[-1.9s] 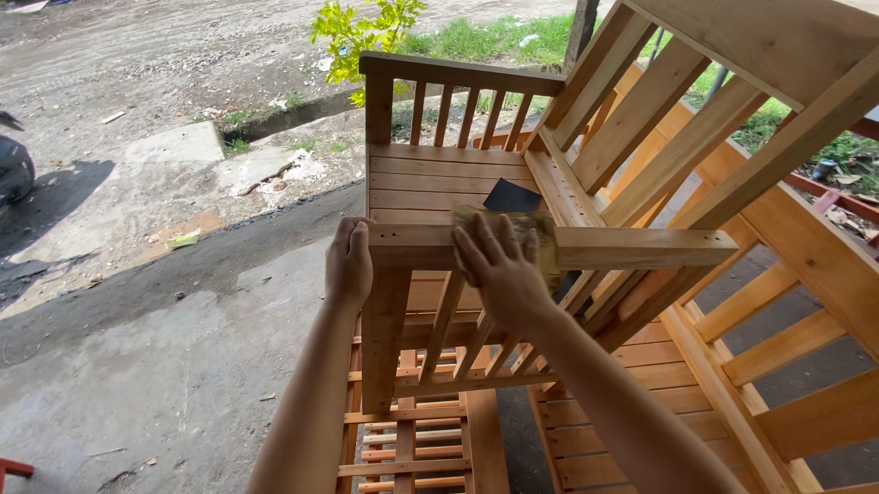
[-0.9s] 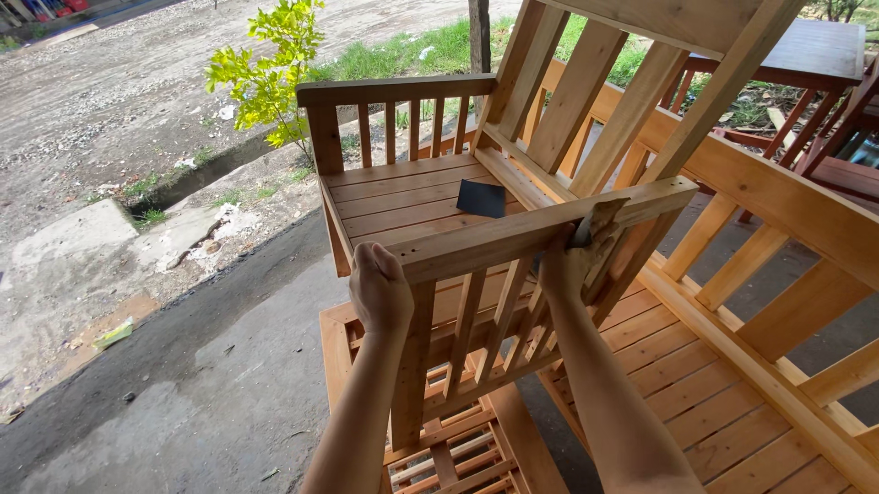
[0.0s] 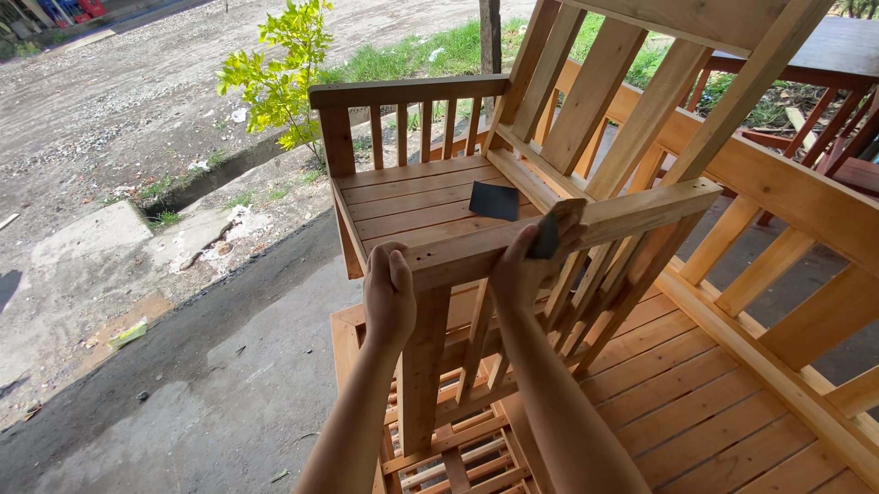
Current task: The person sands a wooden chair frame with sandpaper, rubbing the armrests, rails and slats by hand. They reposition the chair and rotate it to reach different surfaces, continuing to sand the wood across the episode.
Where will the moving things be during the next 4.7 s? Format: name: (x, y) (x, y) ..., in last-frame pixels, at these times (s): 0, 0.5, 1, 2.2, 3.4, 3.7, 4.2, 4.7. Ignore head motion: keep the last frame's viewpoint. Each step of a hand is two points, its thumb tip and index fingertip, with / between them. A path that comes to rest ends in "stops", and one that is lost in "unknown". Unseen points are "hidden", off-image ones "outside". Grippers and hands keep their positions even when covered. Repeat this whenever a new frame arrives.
worn brown-backed sandpaper sheet: (556, 231) (575, 230) (586, 241) (684, 205) (662, 215) (690, 215) (681, 221) (649, 222)
left hand: (395, 254)/(402, 253) (397, 251)/(405, 250) (463, 251)/(438, 254) (562, 224)/(543, 226) (579, 217)/(561, 223) stops
right hand: (531, 225)/(578, 217) (557, 220)/(595, 233) (565, 231)/(591, 242) (680, 186)/(711, 201) (640, 211)/(678, 201) (679, 195)/(684, 202) (647, 202)/(660, 204) (644, 208)/(651, 199)

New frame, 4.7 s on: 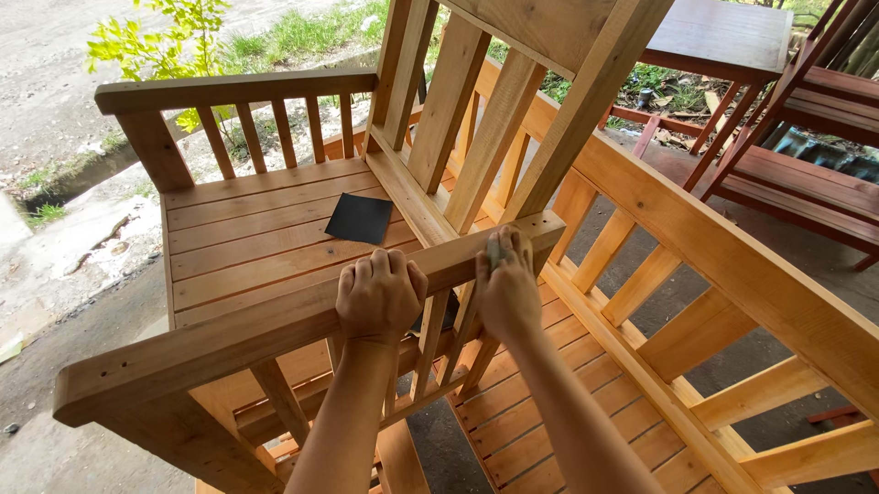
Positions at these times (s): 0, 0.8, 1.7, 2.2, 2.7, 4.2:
worn brown-backed sandpaper sheet: (503, 252) (501, 265) (496, 266) (487, 275) (491, 271) (552, 158)
right hand: (493, 240)/(509, 225) (477, 262)/(499, 241) (488, 249)/(519, 247) (479, 257)/(514, 257) (486, 251)/(526, 246) (514, 152)/(572, 152)

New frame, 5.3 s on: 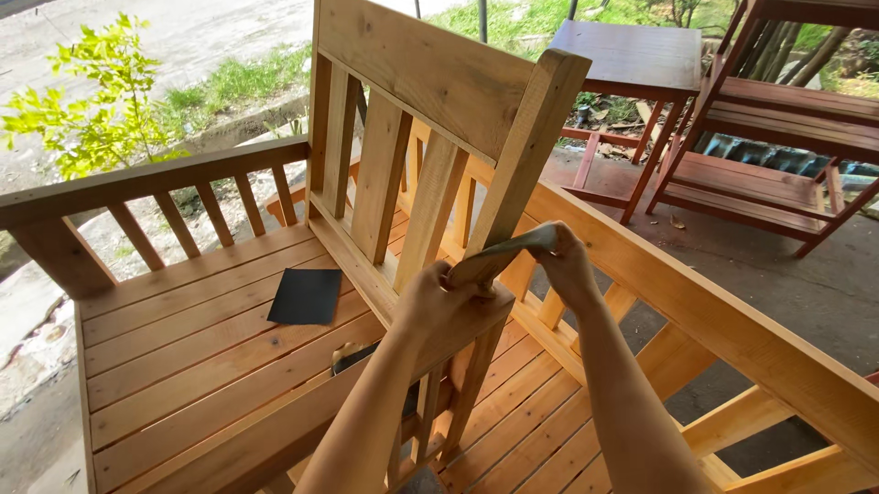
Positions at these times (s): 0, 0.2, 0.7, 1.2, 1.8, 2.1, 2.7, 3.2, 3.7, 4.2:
worn brown-backed sandpaper sheet: (503, 254) (499, 261) (497, 261) (490, 265) (452, 283) (494, 262) (484, 280) (479, 272) (499, 264) (470, 278)
left hand: (479, 288)/(460, 282) (473, 284)/(460, 277) (474, 289)/(468, 269) (462, 288)/(446, 288) (434, 309)/(415, 308) (474, 287)/(454, 294) (453, 299)/(436, 309) (460, 295)/(443, 307) (467, 296)/(454, 306) (446, 297)/(424, 307)
right hand: (529, 245)/(532, 234) (515, 265)/(514, 255) (501, 268)/(496, 264) (499, 271)/(495, 260) (476, 294)/(473, 280) (506, 272)/(498, 260) (526, 303)/(514, 264) (505, 278)/(500, 263) (509, 267)/(507, 259) (500, 272)/(502, 262)

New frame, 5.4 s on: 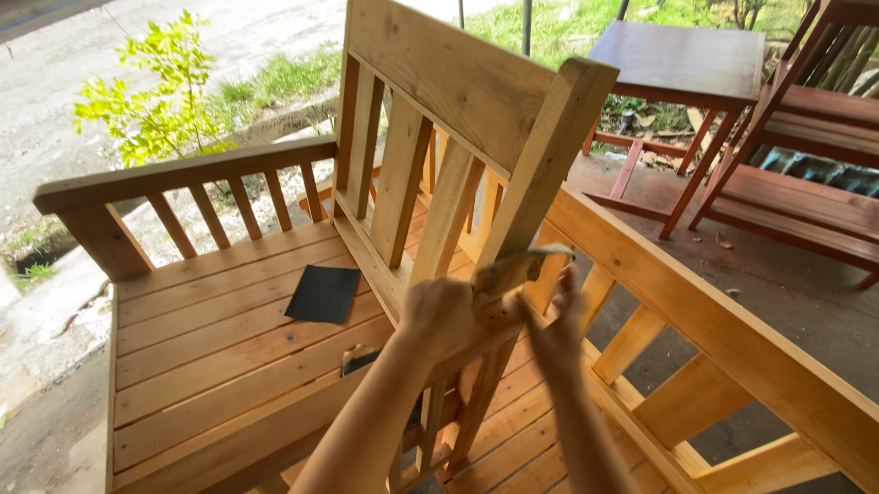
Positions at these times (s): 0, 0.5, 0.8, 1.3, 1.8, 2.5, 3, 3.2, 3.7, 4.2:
worn brown-backed sandpaper sheet: (514, 270) (520, 266) (544, 249) (541, 236) (562, 192) (545, 232) (571, 181) (609, 91) (591, 125) (568, 171)
left hand: (470, 301)/(465, 305) (431, 304)/(424, 289) (409, 298)/(401, 291) (421, 292)/(413, 286) (413, 255)/(404, 215) (434, 247)/(421, 203) (444, 223)/(430, 179) (448, 218)/(433, 174) (463, 194)/(446, 152) (470, 190)/(465, 136)
right hand: (518, 287)/(569, 249) (488, 255)/(542, 245) (504, 239)/(552, 228) (514, 217)/(576, 194) (529, 204)/(580, 175) (502, 236)/(557, 210) (508, 202)/(561, 166) (551, 124)/(608, 80) (522, 181)/(572, 130) (492, 217)/(534, 169)

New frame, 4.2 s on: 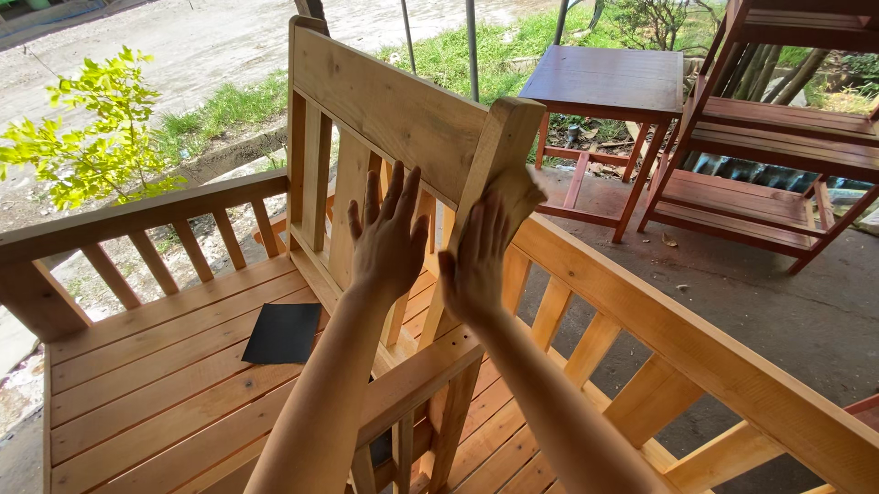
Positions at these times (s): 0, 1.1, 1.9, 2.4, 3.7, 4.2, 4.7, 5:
worn brown-backed sandpaper sheet: (511, 198) (505, 209) (504, 210) (495, 230) (498, 215) (490, 256) (482, 283) (486, 280)
left hand: (422, 220)/(413, 169) (408, 230)/(394, 184) (403, 228)/(391, 183) (391, 231)/(377, 184) (374, 253)/(361, 213) (380, 275)/(375, 239) (360, 297)/(362, 267) (363, 308)/(366, 278)
right hand: (444, 245)/(480, 198) (444, 238)/(485, 196) (434, 248)/(475, 205) (444, 251)/(486, 210) (464, 225)/(506, 196) (462, 290)/(495, 255) (452, 299)/(499, 268) (460, 295)/(501, 262)

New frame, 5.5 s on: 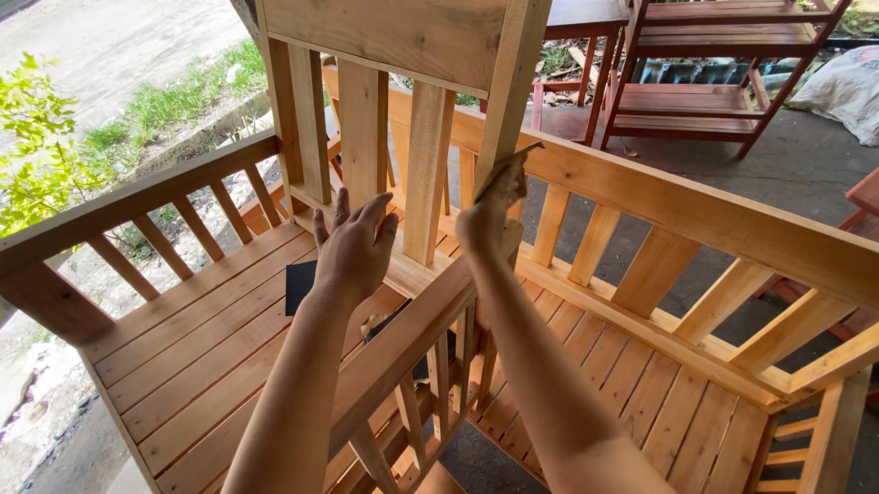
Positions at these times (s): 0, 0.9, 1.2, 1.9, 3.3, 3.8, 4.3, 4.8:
worn brown-backed sandpaper sheet: (505, 178) (502, 179) (508, 179) (511, 164) (504, 78) (517, 16) (507, 23) (514, 50)
left hand: (392, 216)/(386, 195) (385, 220)/(379, 197) (394, 225)/(390, 204) (402, 220)/(396, 201) (411, 159)/(398, 140) (413, 149)/(394, 120) (406, 148)/(389, 124) (403, 147)/(386, 124)
right hand: (473, 217)/(511, 167) (464, 198)/(512, 160) (480, 172)/(515, 146) (506, 132)/(530, 103) (476, 83)/(514, 41) (475, 32)/outside (468, 46)/outside (461, 27)/outside

